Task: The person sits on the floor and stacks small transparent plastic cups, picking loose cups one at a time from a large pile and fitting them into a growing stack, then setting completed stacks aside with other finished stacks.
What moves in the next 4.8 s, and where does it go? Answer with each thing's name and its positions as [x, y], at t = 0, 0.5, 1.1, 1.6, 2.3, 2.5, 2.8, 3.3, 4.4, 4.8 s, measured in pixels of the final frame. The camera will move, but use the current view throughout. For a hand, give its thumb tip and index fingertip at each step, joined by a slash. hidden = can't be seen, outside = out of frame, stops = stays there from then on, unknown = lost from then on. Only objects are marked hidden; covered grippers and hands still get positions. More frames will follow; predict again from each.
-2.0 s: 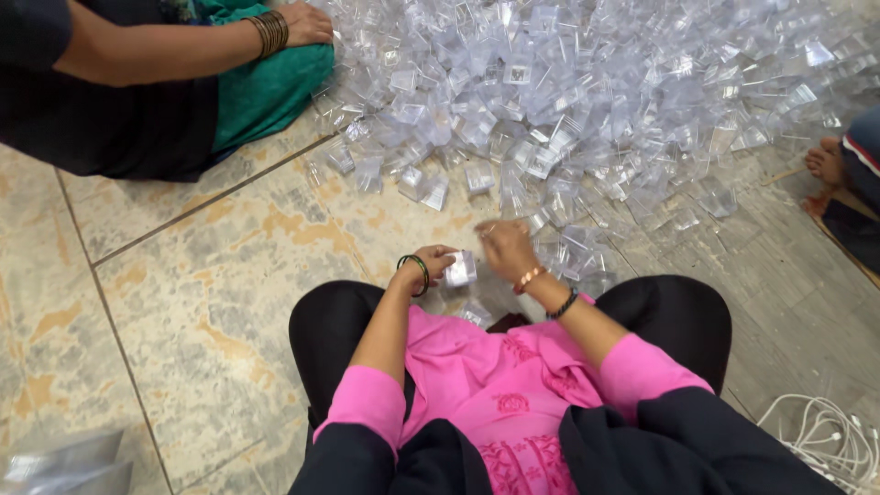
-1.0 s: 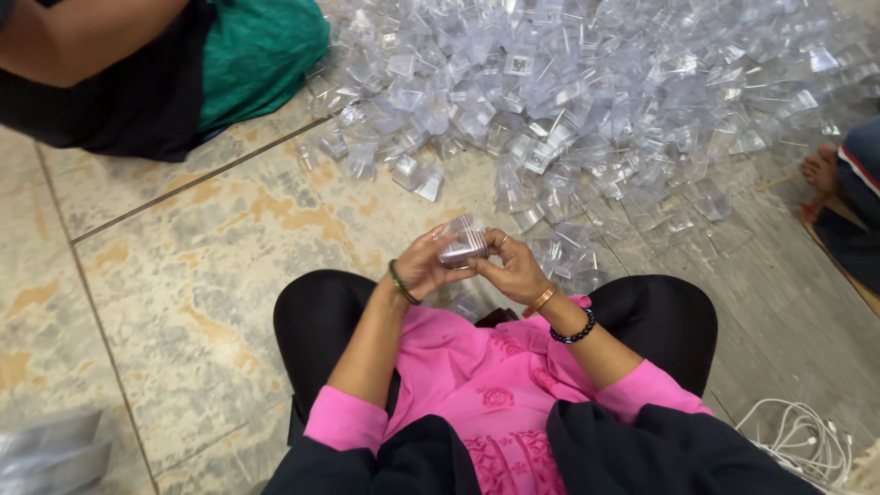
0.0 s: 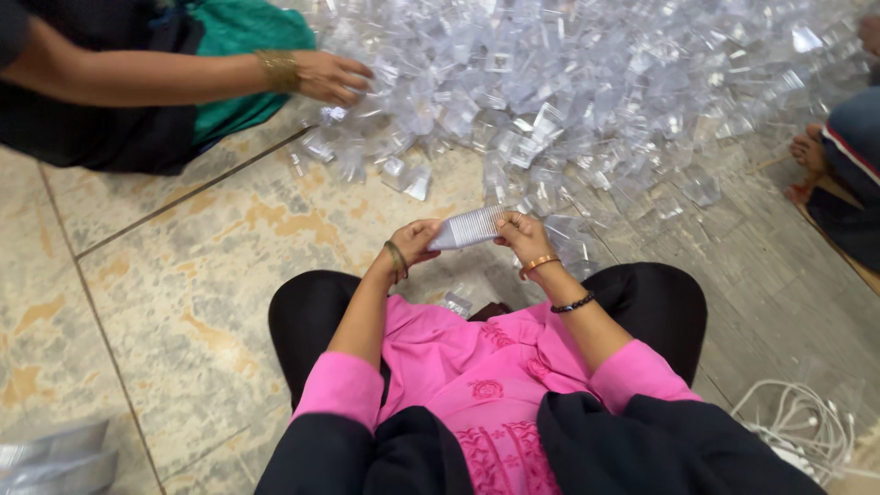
stack of clear plastic cups: [467, 228] [473, 249] [471, 267] [462, 286] hidden hidden hidden hidden [331, 255] [331, 255]
left hand: [441, 223]/[445, 222] [462, 281]/[454, 244] [450, 290]/[453, 261] [427, 276]/[470, 274] [240, 324]/[214, 311] [230, 389]/[201, 386] [300, 180]/[278, 156] outside [467, 180]/[450, 161] [488, 212]/[480, 197]
right hand: [491, 211]/[484, 213] [517, 265]/[512, 237] [505, 285]/[500, 253] [494, 287]/[486, 259] [468, 295]/[463, 276] [485, 286]/[479, 267] [528, 85]/[541, 68] outside [548, 150]/[551, 136] [511, 205]/[506, 204]

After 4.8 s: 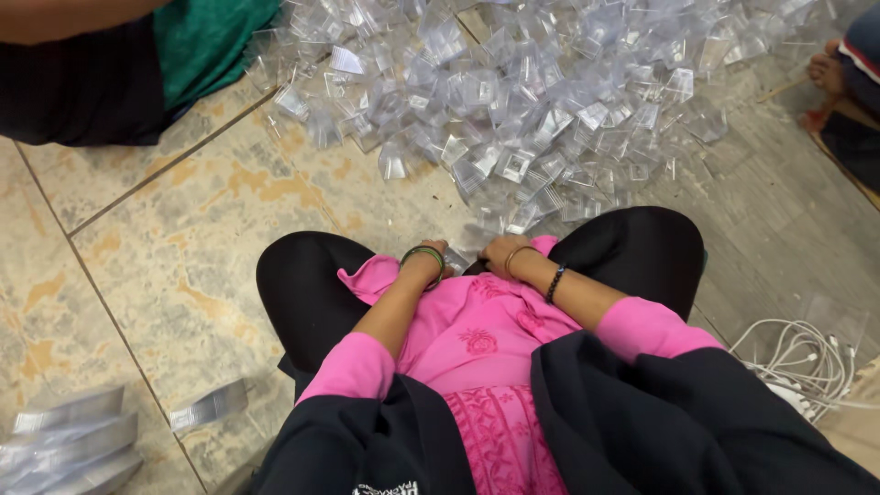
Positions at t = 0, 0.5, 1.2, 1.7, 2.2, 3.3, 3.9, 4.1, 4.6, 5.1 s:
stack of clear plastic cups: hidden hidden [448, 242] [431, 222] [447, 221] [457, 214] [450, 218] [450, 217] [441, 227] [441, 235]
left hand: [455, 271]/[446, 248] [459, 261]/[452, 244] [462, 221]/[451, 188] [413, 185]/[444, 186] [465, 216]/[455, 196] [429, 204]/[457, 199] [457, 226]/[452, 190] [461, 225]/[448, 186] [441, 214]/[437, 194] [438, 206]/[424, 184]
right hand: [483, 266]/[479, 259] [514, 231]/[510, 227] [442, 231]/[442, 233] [493, 206]/[491, 202] [457, 227]/[447, 216] [462, 230]/[460, 213] [459, 236]/[451, 216] [454, 231]/[449, 217] [450, 225]/[436, 205] [481, 182]/[479, 170]

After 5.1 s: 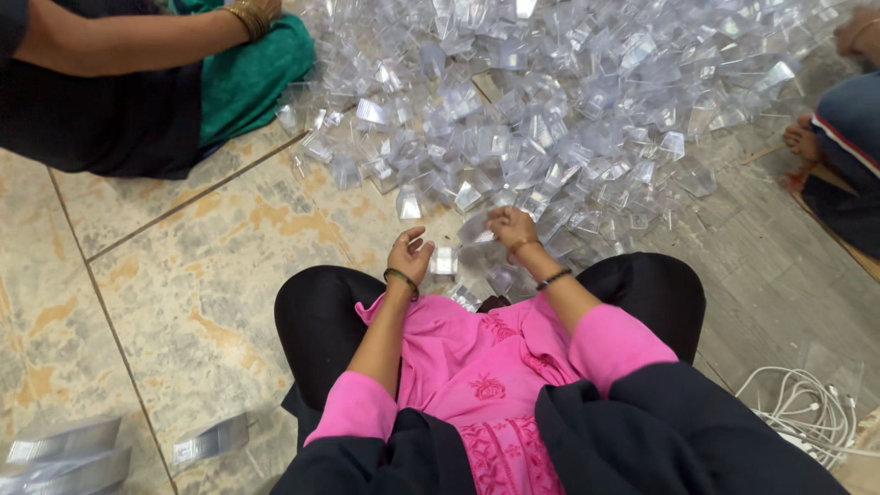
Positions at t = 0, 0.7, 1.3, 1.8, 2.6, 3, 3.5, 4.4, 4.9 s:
short stack of clear cups: [477, 230] [445, 259] [448, 254] [471, 243] [461, 239] [461, 240] [458, 242] hidden hidden
left hand: [440, 236]/[427, 216] [429, 228]/[454, 233] [461, 260]/[459, 232] [458, 255]/[462, 253] [451, 245]/[448, 243] [435, 231]/[448, 245] [453, 261]/[442, 240] [410, 218]/[402, 215] [423, 235]/[410, 221]
right hand: [481, 215]/[479, 204] [451, 257]/[442, 249] [462, 262]/[460, 254] [480, 260]/[473, 235] [469, 249]/[467, 236] [479, 258]/[474, 241] [469, 261]/[466, 249] [454, 252]/[445, 247] [459, 208]/[468, 198]

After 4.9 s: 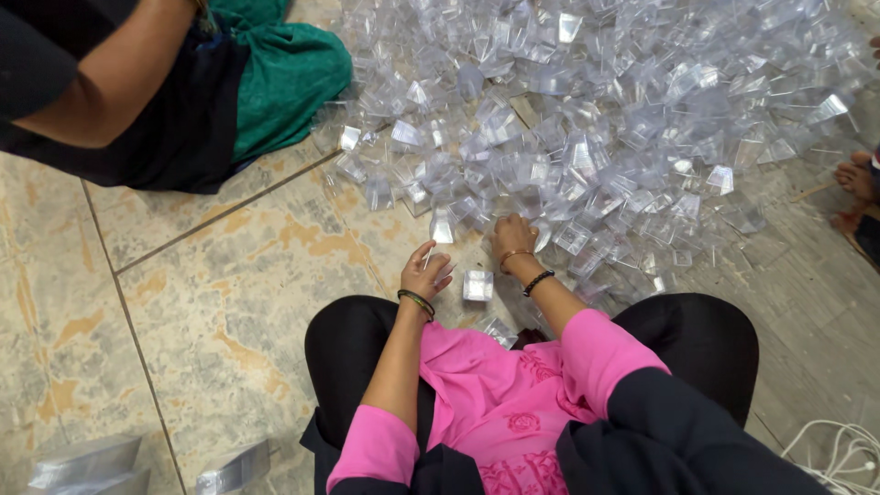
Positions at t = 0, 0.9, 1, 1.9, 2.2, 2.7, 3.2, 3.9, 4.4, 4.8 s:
short stack of clear cups: [435, 267] [433, 258] [437, 262] [490, 279] [504, 264] [508, 253] hidden hidden hidden hidden
short stack of clear cups: hidden hidden hidden hidden hidden hidden hidden [497, 251] [488, 279] [492, 279]
left hand: [447, 253]/[433, 237] [413, 236]/[430, 231] [408, 236]/[434, 231] [506, 293]/[495, 253] [478, 274]/[481, 268] [451, 250]/[448, 243] [404, 223]/[399, 223] [457, 244]/[463, 238] [510, 303]/[478, 238] [506, 296]/[491, 246]
right hand: [485, 227]/[494, 218] [442, 200]/[447, 193] [464, 185]/[468, 185] [513, 296]/[501, 286] [527, 286]/[519, 273] [509, 263]/[505, 251] [463, 252]/[463, 242] [500, 238]/[495, 230] [517, 257]/[513, 248] [508, 292]/[499, 278]

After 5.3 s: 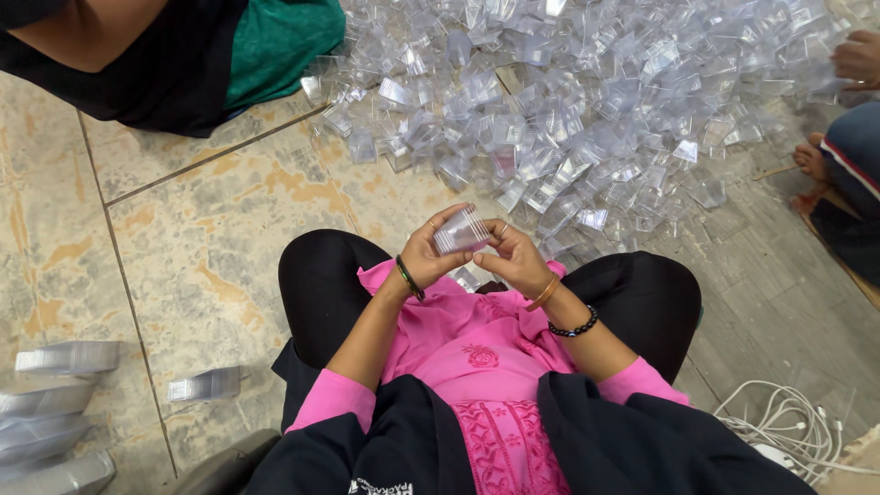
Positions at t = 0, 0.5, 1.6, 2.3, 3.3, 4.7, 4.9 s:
short stack of clear cups: [462, 232] [475, 210] hidden hidden hidden hidden hidden
short stack of clear cups: hidden hidden hidden [516, 204] [481, 220] [489, 232] [479, 237]
left hand: [470, 256]/[466, 204] [427, 250]/[411, 200] [421, 228]/[411, 207] [426, 208]/[423, 200] [468, 226]/[479, 233] [449, 232]/[445, 232] [467, 252]/[462, 241]
right hand: [477, 256]/[472, 232] [481, 227]/[476, 214] [518, 151]/[510, 142] [521, 204]/[519, 202] [506, 231]/[493, 228] [513, 242]/[509, 231] [501, 250]/[498, 240]

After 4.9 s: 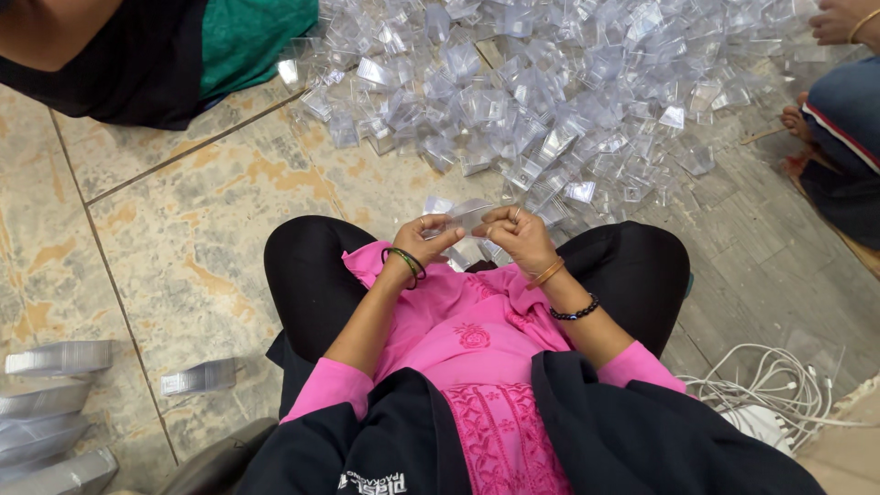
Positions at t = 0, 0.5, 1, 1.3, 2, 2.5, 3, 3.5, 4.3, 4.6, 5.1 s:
short stack of clear cups: [469, 217] [512, 226] [500, 231] [492, 233] [475, 239] [476, 243] [465, 234] [462, 245] [476, 223] hidden hidden
clear plastic cup: hidden hidden hidden hidden [525, 268] [519, 287] [509, 281] [499, 284] [515, 268] [509, 254] [499, 231]
left hand: [458, 233]/[452, 223] [427, 217]/[429, 211] [460, 328]/[448, 308] [460, 335]/[444, 331] [412, 240]/[427, 257] [455, 252]/[458, 257] [450, 257]/[443, 228] [444, 250]/[450, 241] [435, 246]/[429, 227] [386, 226]/[396, 217] [446, 252]/[449, 239]
right hand: [491, 228]/[488, 219] [512, 213]/[508, 201] [469, 254]/[471, 255] [453, 259]/[464, 256] [488, 244]/[489, 250] [491, 268]/[481, 260] [486, 263]/[476, 250] [484, 267]/[467, 250] [483, 246]/[477, 240] [464, 263]/[465, 256] [509, 233]/[507, 203]

